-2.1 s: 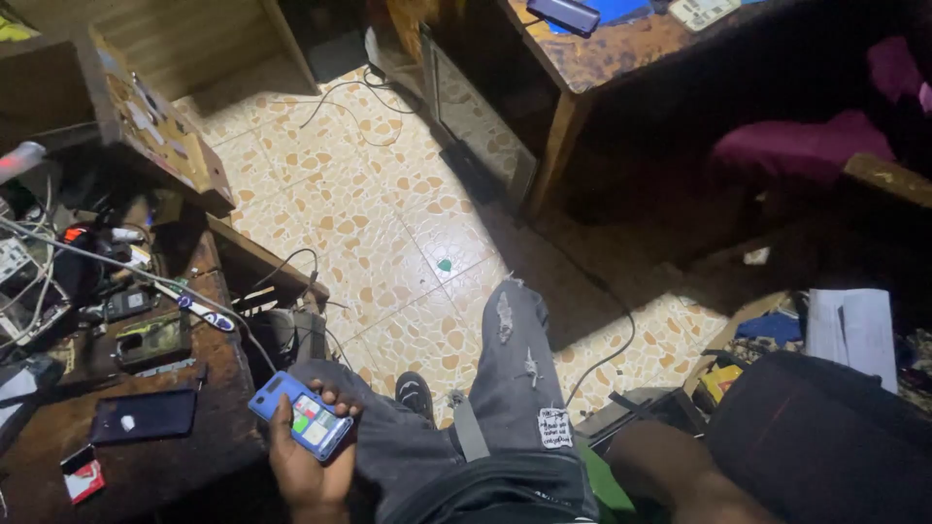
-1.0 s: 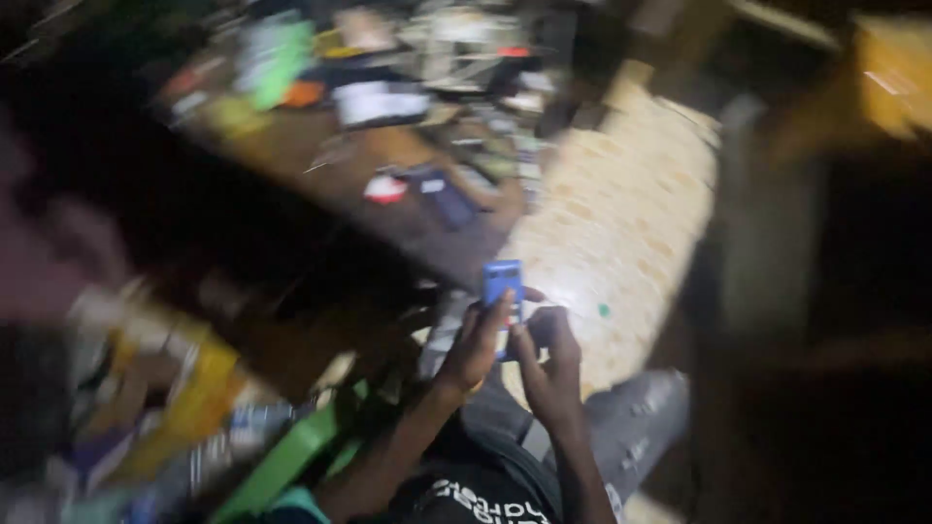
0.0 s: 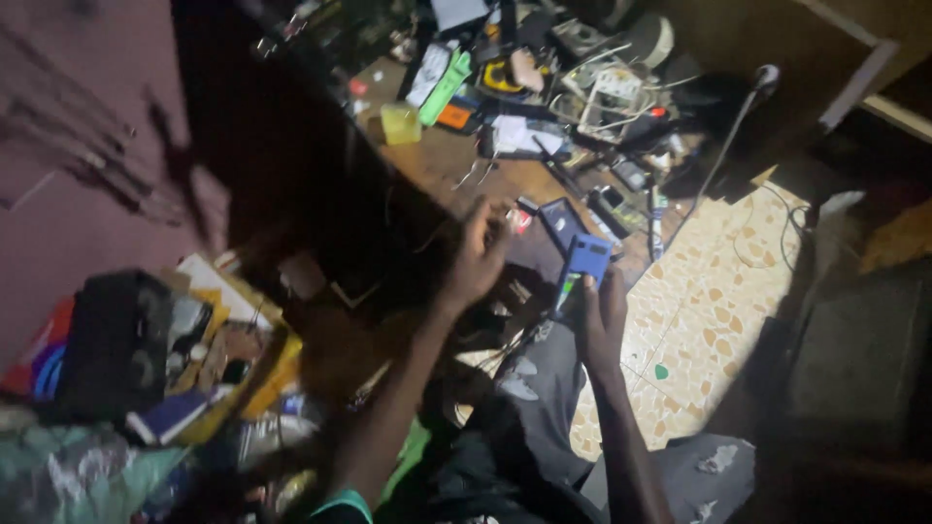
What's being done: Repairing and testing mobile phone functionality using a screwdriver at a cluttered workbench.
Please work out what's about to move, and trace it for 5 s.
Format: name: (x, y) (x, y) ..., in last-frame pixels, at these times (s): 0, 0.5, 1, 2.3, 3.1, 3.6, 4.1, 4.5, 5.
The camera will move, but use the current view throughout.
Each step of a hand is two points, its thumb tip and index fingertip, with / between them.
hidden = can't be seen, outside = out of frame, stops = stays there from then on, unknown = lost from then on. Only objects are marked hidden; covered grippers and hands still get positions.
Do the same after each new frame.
dismantled black phone with white paper slip: (526, 138) (526, 138) (526, 138) (526, 138) (526, 138) (526, 138) (526, 138) (546, 167) (526, 143)
left hand: (515, 222)/(515, 217) (502, 94)/(516, 90) (514, 116)/(533, 105) (525, 161)/(540, 148) (428, 158)/(429, 142) (450, 154)/(451, 148) (500, 164)/(509, 133) (542, 180)/(552, 150) (540, 185)/(555, 164)
right hand: (586, 279)/(580, 272) (591, 283)/(588, 269) (587, 284)/(583, 280) (584, 281)/(586, 268) (581, 281)/(585, 273) (574, 284)/(578, 276) (571, 287)/(575, 275) (569, 289)/(573, 277) (576, 286)/(578, 276)

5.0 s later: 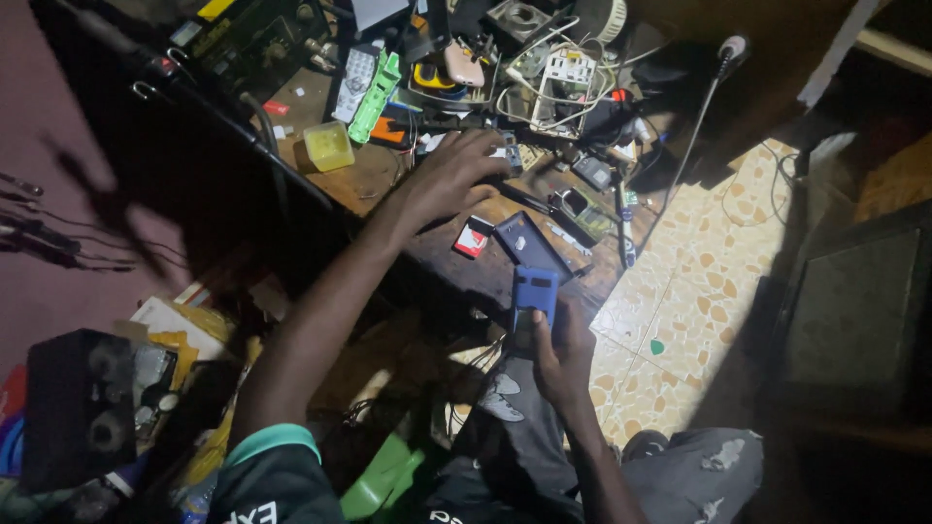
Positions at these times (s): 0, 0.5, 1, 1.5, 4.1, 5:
blue mobile phone: (533, 306) (535, 305) (531, 302) (558, 309) (532, 288) (474, 280)
left hand: (494, 194)/(508, 170) (473, 174)/(487, 147) (489, 218)/(489, 206) (531, 305)/(532, 294) (528, 265)/(539, 249) (479, 274)/(494, 278)
right hand: (541, 313)/(543, 299) (536, 309)/(538, 298) (533, 309)/(543, 296) (587, 343)/(583, 329) outside (572, 274)/(571, 270)

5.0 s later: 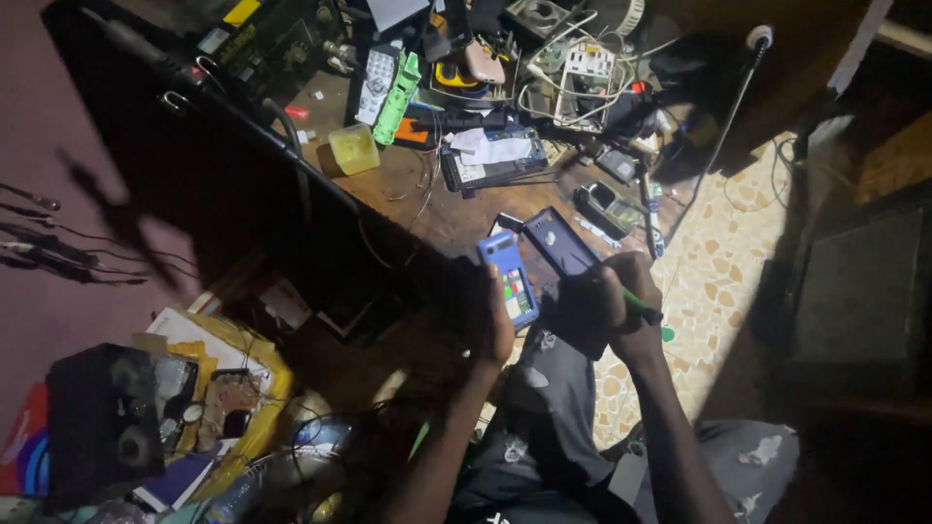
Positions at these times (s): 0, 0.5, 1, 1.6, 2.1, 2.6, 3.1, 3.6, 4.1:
blue mobile phone: (510, 279) (511, 276) (511, 273) (541, 286) (560, 293) (554, 290) (558, 300) stops
green-handled screwdriver: (629, 297) (612, 280) (642, 305) (679, 352) (701, 356) (687, 338) (677, 345) (668, 342) (647, 346)
left hand: (517, 273)/(528, 276) (501, 263)/(535, 286) (535, 264)/(545, 274) (584, 282)/(570, 274) (608, 310)/(589, 296) (609, 310)/(593, 299) (538, 274)/(587, 282) (547, 278)/(591, 285) (584, 312)/(585, 306)
right hand: (609, 270)/(606, 265) (579, 256)/(584, 245) (602, 277)/(600, 270) (644, 323)/(635, 313) (674, 326)/(650, 331) (679, 333)/(674, 325) (658, 338)/(659, 328) (641, 336)/(646, 327) (625, 339)/(661, 325)

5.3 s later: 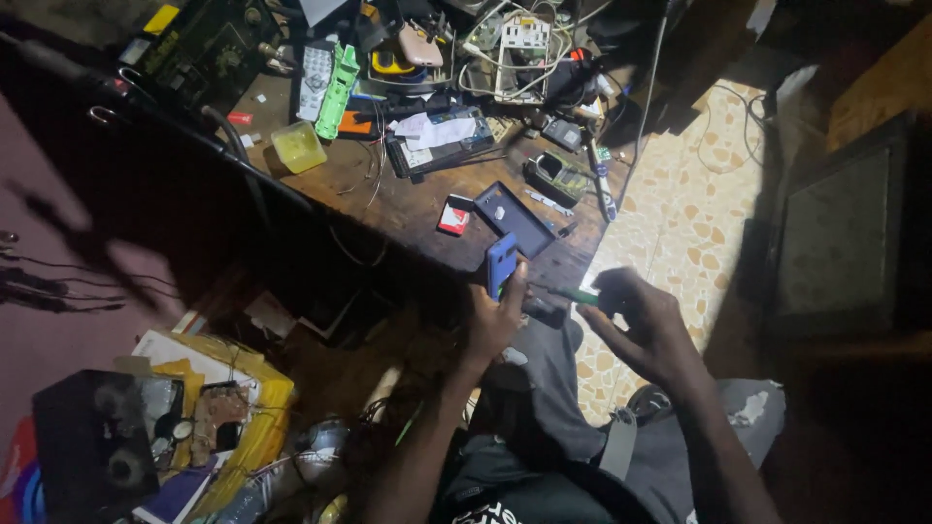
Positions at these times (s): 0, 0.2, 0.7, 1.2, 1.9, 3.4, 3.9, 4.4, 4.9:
blue mobile phone: (502, 271) (503, 276) (494, 273) (497, 272) (470, 221) (466, 247) (503, 266) stops
green-handled screwdriver: (582, 297) (584, 299) (576, 298) (576, 297) (581, 225) (566, 254) (567, 299) (569, 303) (571, 317)
left hand: (525, 276)/(530, 281) (519, 272)/(520, 278) (514, 269)/(515, 276) (513, 275)/(515, 283) (480, 209)/(495, 205) (432, 224)/(489, 223) (477, 234)/(525, 248) (490, 239)/(531, 255) (520, 264)/(522, 280)
right hand: (587, 311)/(591, 311) (584, 304)/(590, 298) (579, 303)/(581, 310) (573, 305)/(579, 296) (579, 228)/(583, 222) (571, 260)/(574, 252) (571, 304)/(572, 296) (578, 311)/(580, 302) (570, 329)/(571, 314)

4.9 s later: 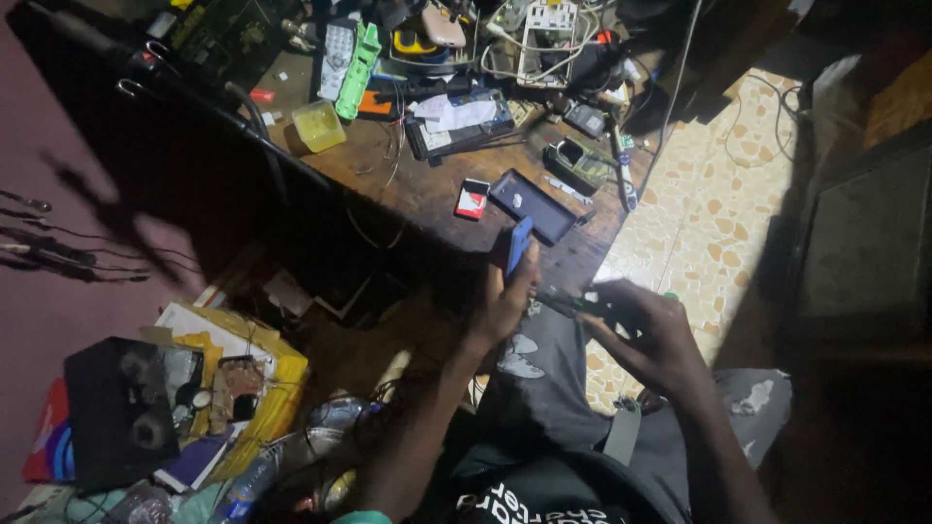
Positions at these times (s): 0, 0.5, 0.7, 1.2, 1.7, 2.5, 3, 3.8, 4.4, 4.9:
blue mobile phone: (518, 255) (525, 253) (520, 254) (505, 259) (500, 263) (453, 268) (447, 255) (459, 238) (479, 239) (494, 242)
green-handled screwdriver: (585, 304) (580, 304) (582, 304) (569, 309) (564, 306) (565, 193) (567, 198) (572, 223) (598, 290) (603, 293)
left hand: (535, 250)/(537, 265) (543, 252)/(538, 277) (540, 253)/(536, 286) (517, 261)/(527, 264) (508, 265)/(525, 262) (419, 253)/(471, 236) (417, 244)/(468, 233) (428, 236)/(482, 229) (438, 213)/(500, 218) (456, 224)/(518, 207)
right hand: (583, 316)/(585, 301) (593, 312)/(589, 313) (585, 314)/(583, 305) (570, 318)/(576, 312) (564, 319)/(569, 314) (558, 195)/(565, 184) (561, 198)/(568, 186) (577, 230)/(584, 213) (604, 302)/(607, 284) (614, 309)/(616, 289)

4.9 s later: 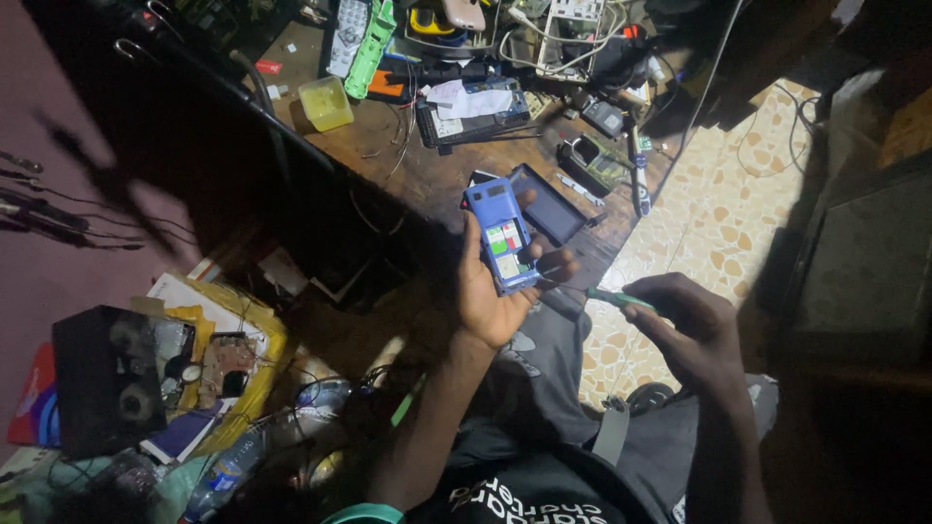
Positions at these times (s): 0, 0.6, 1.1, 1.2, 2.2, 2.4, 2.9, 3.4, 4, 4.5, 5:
blue mobile phone: (502, 236) (499, 257) (500, 268) (499, 269) (499, 291) (505, 276) (501, 261) (500, 263) (500, 264) (501, 266) (508, 267)
green-handled screwdriver: (612, 297) (622, 299) (621, 311) (618, 316) (604, 338) (606, 340) (600, 329) (590, 325) (586, 326) (586, 327) (586, 337)
left hand: (464, 215)/(530, 201) (527, 254)/(546, 261) (559, 275)/(550, 272) (562, 292)/(548, 283) (544, 321)/(535, 317) (523, 300)/(536, 303) (467, 241)/(530, 246) (466, 247)/(528, 251) (467, 247)/(529, 251) (468, 249)/(529, 254) (475, 251)/(540, 253)
right hand: (622, 314)/(626, 294) (629, 315)/(636, 296) (634, 328)/(638, 308) (633, 331)/(635, 313) (617, 354)/(634, 329) (616, 353)/(632, 336) (615, 342)/(627, 328) (607, 345)/(612, 326) (605, 345)/(611, 327) (609, 348)/(616, 333) (599, 357)/(603, 348)

